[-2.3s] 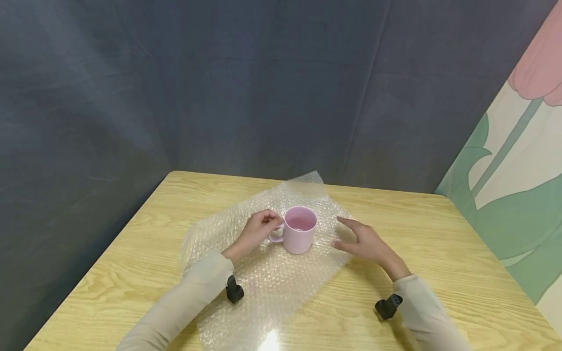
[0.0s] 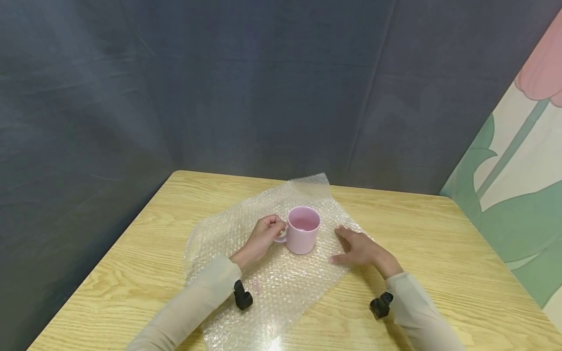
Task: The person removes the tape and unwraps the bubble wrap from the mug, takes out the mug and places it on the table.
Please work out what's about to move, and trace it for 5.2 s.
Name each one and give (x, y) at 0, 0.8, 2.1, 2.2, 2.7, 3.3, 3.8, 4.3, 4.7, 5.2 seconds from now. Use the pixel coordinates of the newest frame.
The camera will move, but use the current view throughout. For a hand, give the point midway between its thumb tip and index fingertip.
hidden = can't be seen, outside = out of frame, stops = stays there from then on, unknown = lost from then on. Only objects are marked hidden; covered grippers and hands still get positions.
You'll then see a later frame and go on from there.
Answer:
pink mug: (303, 230) (302, 229) (293, 220) (292, 218) (286, 209) (273, 199) (262, 192) (251, 186) (239, 181) (224, 179)
left hand: (290, 228) (288, 224) (279, 213) (277, 212) (271, 204) (257, 194) (246, 189) (237, 184) (224, 180) (209, 178)

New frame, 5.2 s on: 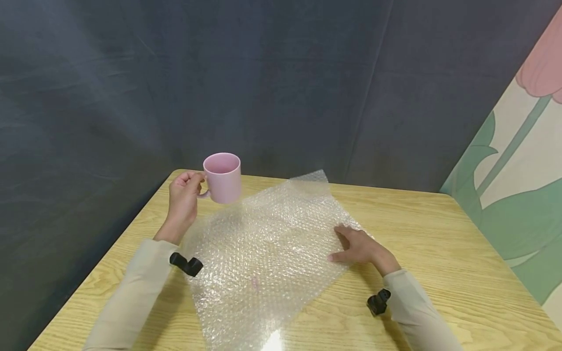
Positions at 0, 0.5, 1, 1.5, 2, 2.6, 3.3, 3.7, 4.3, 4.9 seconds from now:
pink mug: (223, 178) (214, 179) (210, 182) (208, 188) (207, 193) (210, 196) (211, 199) (207, 202) (201, 205) (198, 206)
left hand: (207, 177) (200, 179) (195, 183) (195, 188) (194, 194) (199, 197) (200, 201) (196, 205) (190, 209) (186, 208)

